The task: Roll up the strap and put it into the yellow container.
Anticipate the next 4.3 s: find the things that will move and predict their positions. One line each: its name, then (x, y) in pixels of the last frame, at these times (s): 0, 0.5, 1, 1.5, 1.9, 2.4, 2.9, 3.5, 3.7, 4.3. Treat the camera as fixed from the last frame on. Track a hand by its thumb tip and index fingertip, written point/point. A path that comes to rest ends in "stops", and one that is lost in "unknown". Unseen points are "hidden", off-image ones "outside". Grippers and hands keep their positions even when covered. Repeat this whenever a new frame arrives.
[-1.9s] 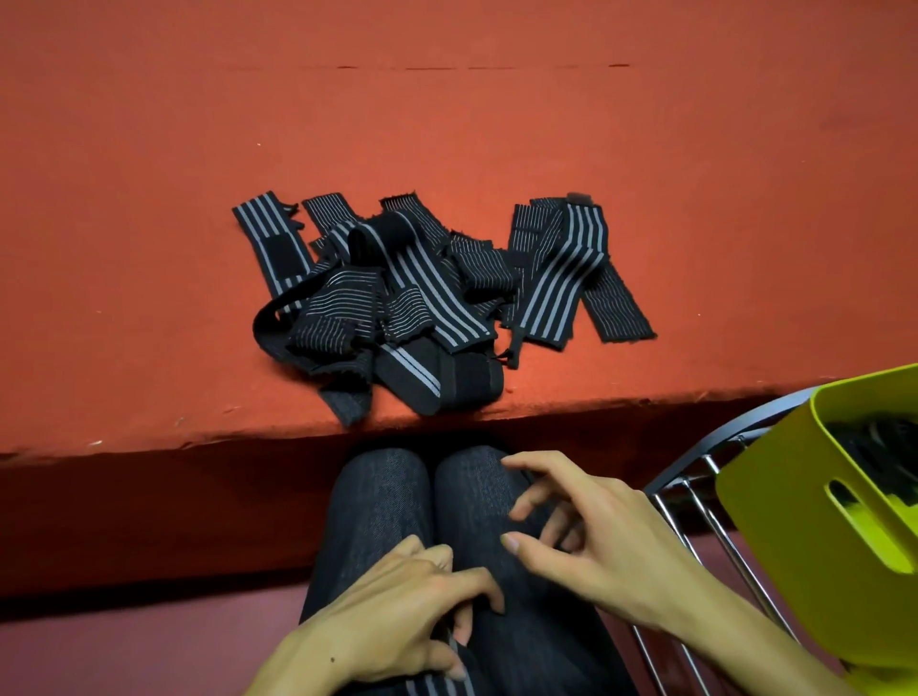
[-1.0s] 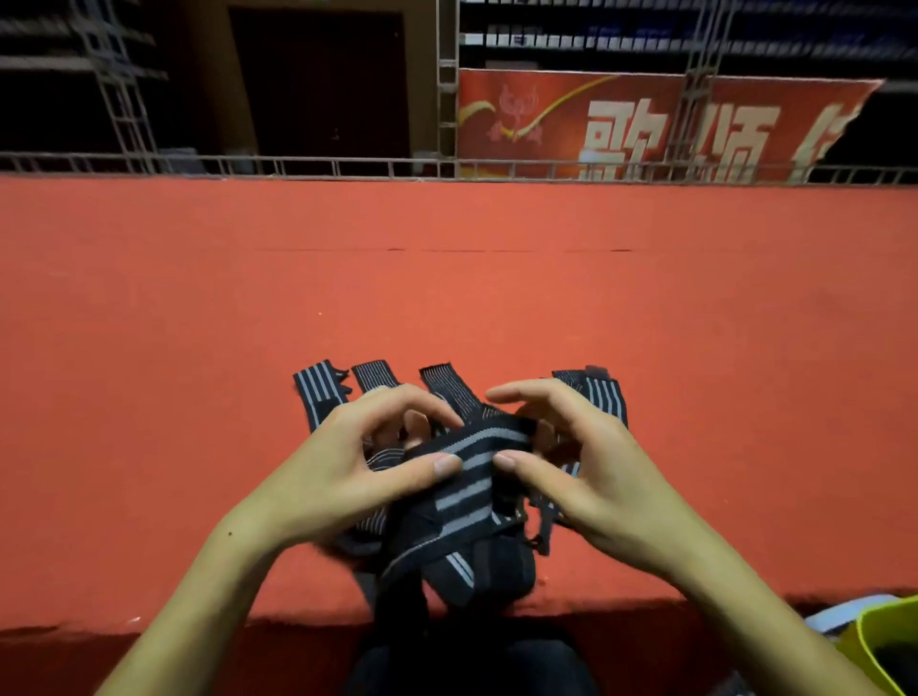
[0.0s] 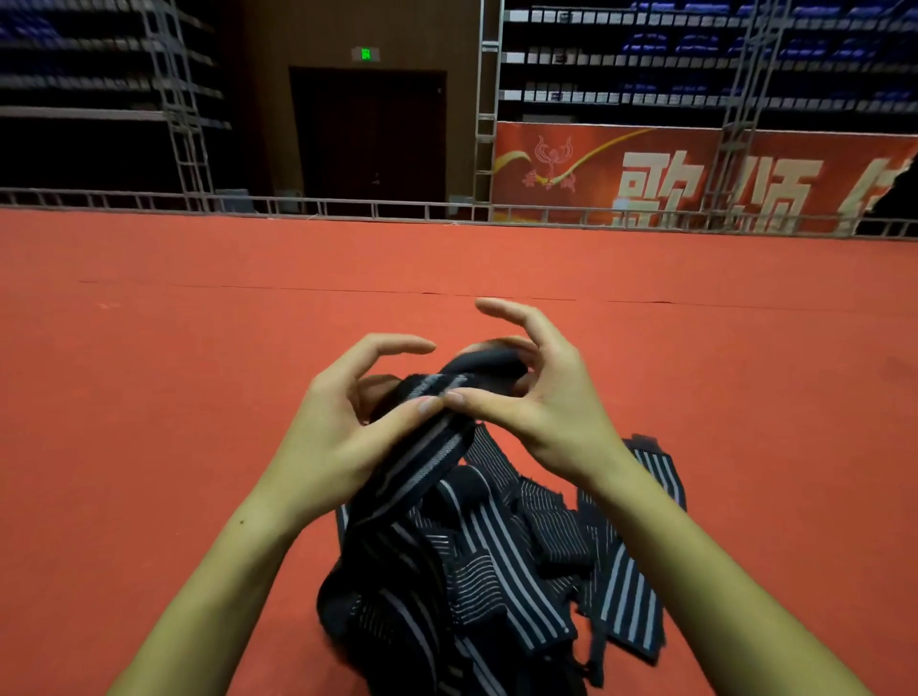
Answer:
black strap with grey stripes: (423, 445) (432, 461) (430, 416) (418, 459) (401, 474) (397, 468) (403, 467) (408, 471) (389, 480) (385, 458)
left hand: (436, 402)/(432, 350) (431, 418)/(423, 336) (405, 342)/(352, 261) (420, 379)/(366, 272) (409, 387)/(356, 277) (401, 397)/(347, 286) (384, 426)/(319, 290) (416, 428)/(387, 327) (400, 423)/(368, 340) (378, 424)/(344, 343)
right hand: (450, 399)/(481, 306) (450, 375)/(471, 315) (434, 420)/(470, 334) (454, 443)/(486, 344) (442, 456)/(484, 366) (438, 440)/(481, 353) (420, 419)/(424, 288) (456, 420)/(513, 305) (443, 444)/(506, 362) (447, 419)/(463, 381)

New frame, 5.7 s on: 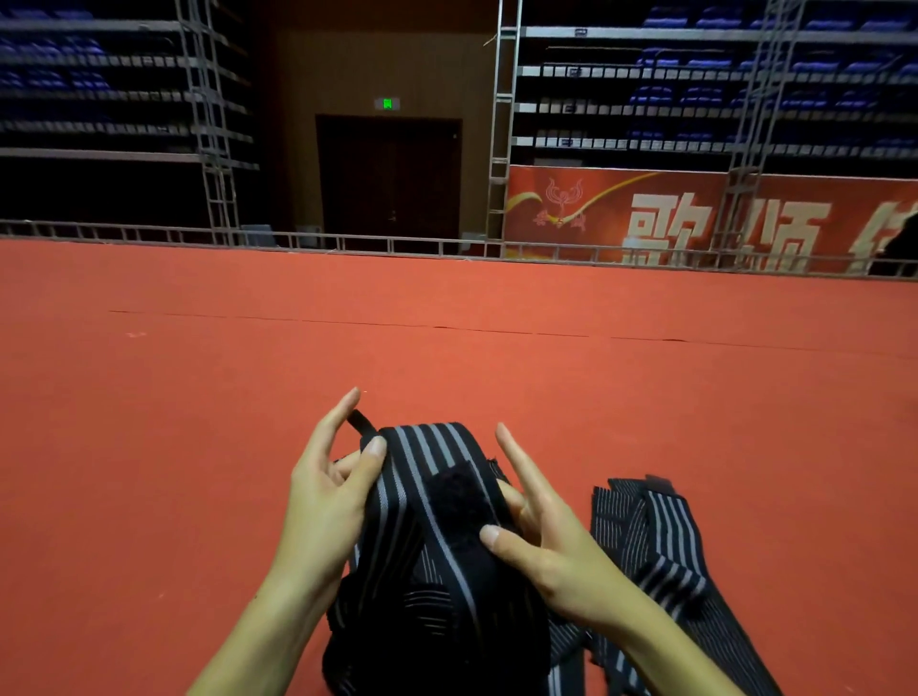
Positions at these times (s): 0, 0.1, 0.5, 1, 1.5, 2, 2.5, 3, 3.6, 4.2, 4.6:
black strap with grey stripes: (384, 524) (379, 530) (392, 554) (388, 537) (396, 536) (400, 538) (401, 526) (388, 487) (348, 483) (395, 512) (417, 544)
black strap with grey stripes: (466, 531) (459, 533) (466, 540) (469, 538) (478, 552) (498, 570) (490, 521) (467, 497) (505, 458) (506, 498) (495, 473)
left hand: (387, 438)/(361, 383) (396, 438)/(363, 384) (425, 466)/(404, 381) (406, 445)/(381, 373) (423, 451)/(401, 387) (415, 457)/(395, 383) (414, 441)/(393, 376) (413, 379)/(368, 313) (365, 370)/(321, 311) (426, 431)/(408, 357) (476, 466)/(455, 379)
right hand: (487, 528)/(505, 429) (480, 544)/(498, 439) (467, 457)/(507, 371) (472, 497)/(504, 393) (476, 477)/(494, 406) (473, 510)/(482, 421) (493, 412)/(523, 350) (472, 444)/(524, 380) (517, 446)/(552, 375) (525, 449)/(538, 393) (516, 440)/(545, 375)

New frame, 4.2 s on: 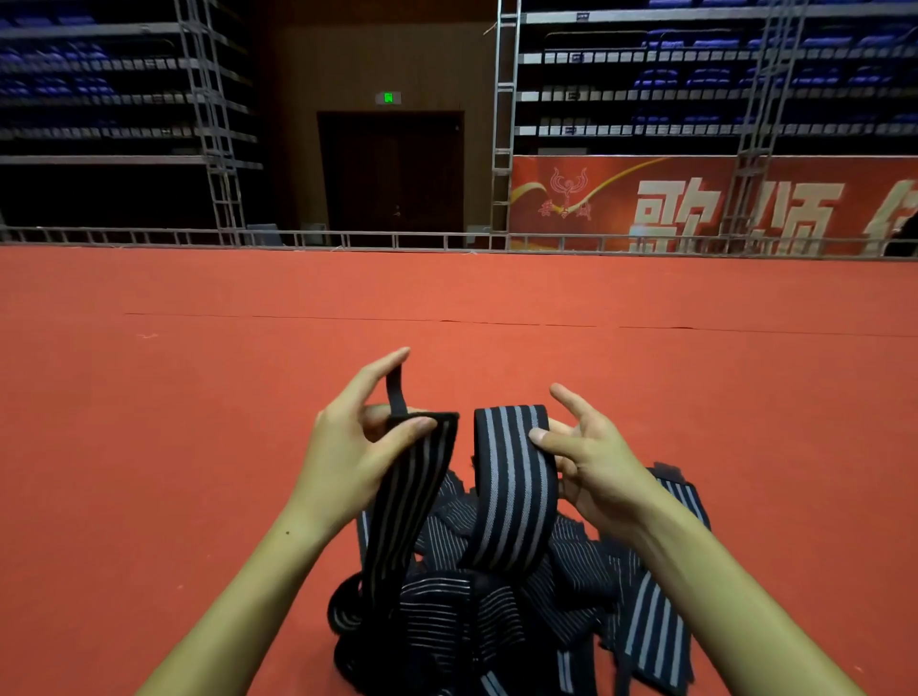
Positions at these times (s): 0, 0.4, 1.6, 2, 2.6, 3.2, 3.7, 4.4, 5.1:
black strap with grey stripes: (402, 502) (423, 533) (407, 519) (408, 518) (422, 525) (434, 504) (446, 417) (454, 390) (446, 370)
black strap with grey stripes: (512, 488) (500, 463) (482, 470) (480, 476) (495, 492) (490, 478) (514, 383) (532, 353) (511, 353)
left hand: (430, 423)/(410, 349) (480, 456)/(457, 370) (450, 422)/(414, 347) (454, 425)/(417, 345) (473, 365)/(435, 299) (475, 361)/(442, 286) (481, 274)/(434, 239) (466, 469)/(422, 369) (442, 460)/(398, 384)
right hand: (529, 438)/(542, 383) (520, 429)/(548, 365) (507, 479)/(541, 385) (516, 457)/(569, 356) (518, 408)/(569, 344) (500, 387)/(556, 339) (521, 298)/(577, 258) (551, 217)/(620, 182) (539, 182)/(604, 156)

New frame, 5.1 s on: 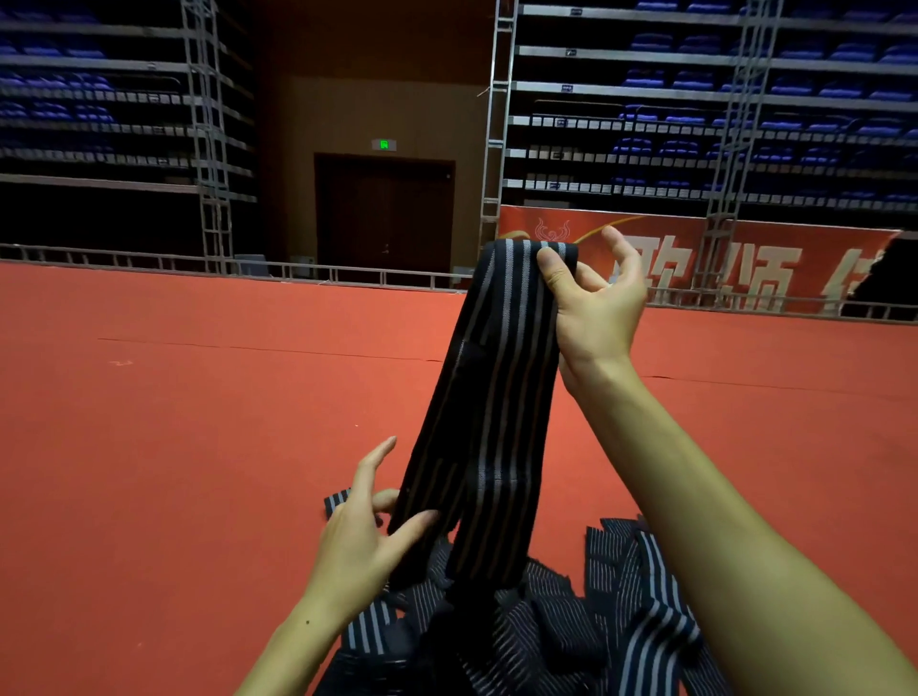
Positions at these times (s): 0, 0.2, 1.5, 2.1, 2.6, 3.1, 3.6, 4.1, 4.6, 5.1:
black strap with grey stripes: (445, 423) (445, 421) (435, 502) (431, 507) (406, 527) (381, 521) (430, 533) (454, 592) (450, 633) outside
black strap with grey stripes: (509, 409) (503, 400) (483, 475) (477, 465) (454, 433) (435, 408) (454, 518) (471, 572) (477, 595) (508, 692)
left hand: (436, 513)/(395, 433) (459, 479)/(412, 414) (482, 413)/(447, 325) (472, 409)/(419, 318) (444, 398)/(388, 312) (416, 369)/(356, 301) (450, 414)/(410, 357) (480, 442)/(454, 372) (495, 407)/(476, 318) (499, 500)/(481, 380)
right hand: (540, 253)/(598, 232) (528, 247)/(588, 221) (511, 443)/(562, 381) (486, 429)/(549, 357) (459, 480)/(512, 392) (492, 469)/(522, 393) (457, 479)/(504, 384) (502, 457)/(538, 375) (518, 444)/(569, 315) (557, 520)/(646, 320)

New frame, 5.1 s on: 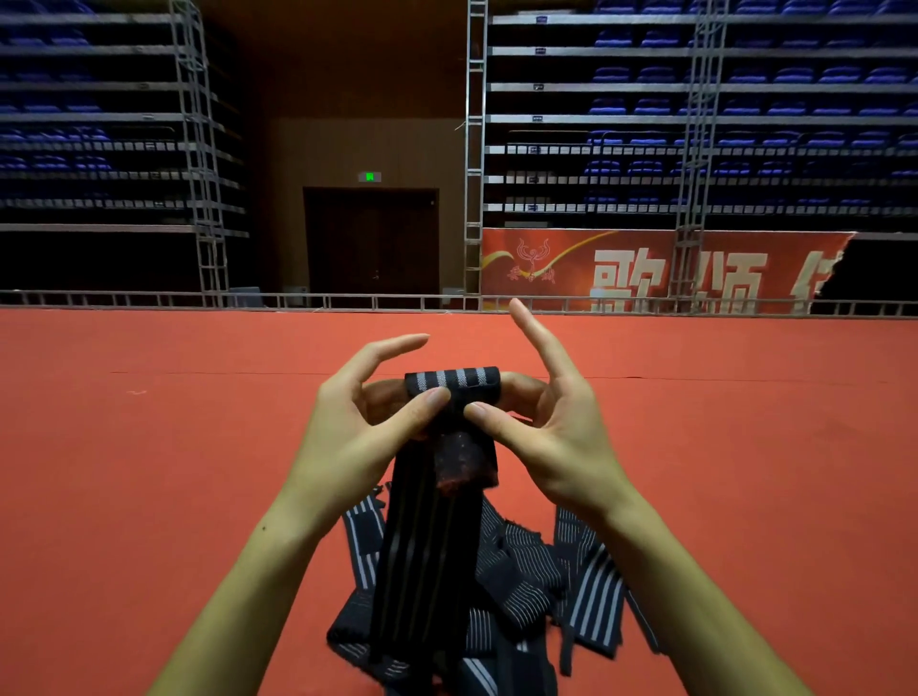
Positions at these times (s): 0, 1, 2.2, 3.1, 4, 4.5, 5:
black strap with grey stripes: (427, 509) (493, 501) outside outside outside outside outside
black strap with grey stripes: (449, 488) (503, 477) outside outside outside outside outside
left hand: (440, 395)/(429, 338) (466, 396)/(464, 297) (540, 642)/(515, 504) outside/(522, 614) outside/(518, 654) outside/(537, 686) outside/(568, 688)
right hand: (473, 408)/(514, 304) (522, 384)/(578, 281) (672, 668)/(766, 457) outside/(723, 540) outside/(718, 580) outside/(703, 530) outside/(720, 524)

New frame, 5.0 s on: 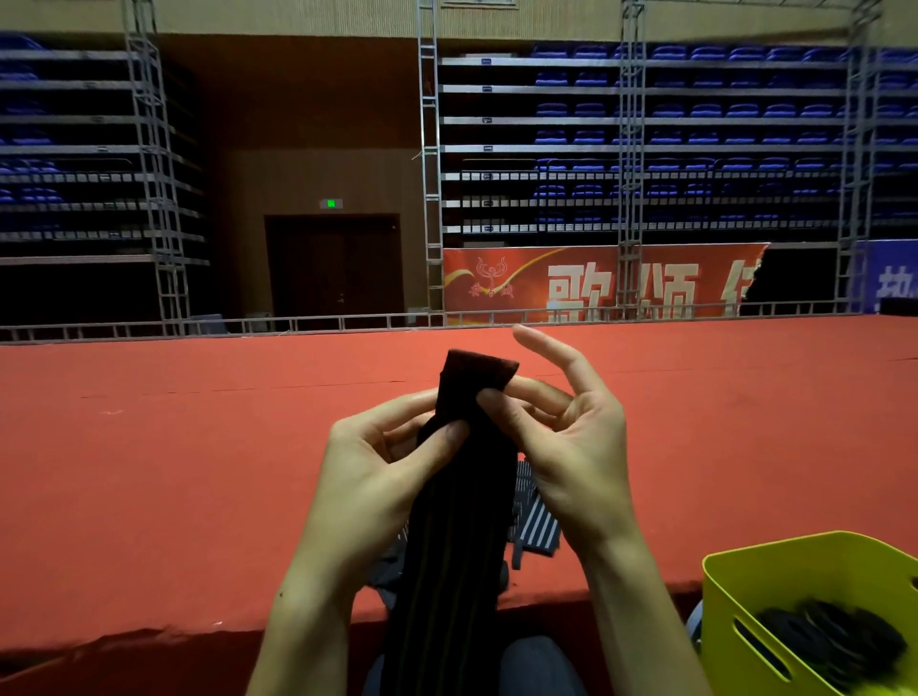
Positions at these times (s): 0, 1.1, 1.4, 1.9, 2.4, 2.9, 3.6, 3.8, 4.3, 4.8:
black strap with grey stripes: (456, 517) (463, 533) (454, 537) (459, 531) (460, 537) (467, 519) (473, 521) (467, 521) (453, 537) (457, 542)
black strap with grey stripes: (462, 502) (466, 518) (458, 522) (463, 517) (464, 523) (472, 504) (476, 507) (470, 507) (456, 523) (461, 527)
left hand: (459, 429)/(467, 396) (453, 421)/(460, 389) (450, 423)/(460, 394) (456, 418)/(447, 365) (465, 429)/(459, 396) (467, 424)/(464, 381) (463, 401)/(450, 360) (467, 416)/(447, 367) (457, 434)/(443, 394) (448, 413)/(458, 406)
right hand: (485, 393)/(520, 325) (513, 403)/(510, 346) (498, 401)/(510, 349) (490, 411)/(493, 357) (490, 431)/(485, 397) (505, 408)/(508, 373) (499, 412)/(504, 413) (501, 423)/(493, 414) (481, 434)/(483, 388) (488, 436)/(488, 413)

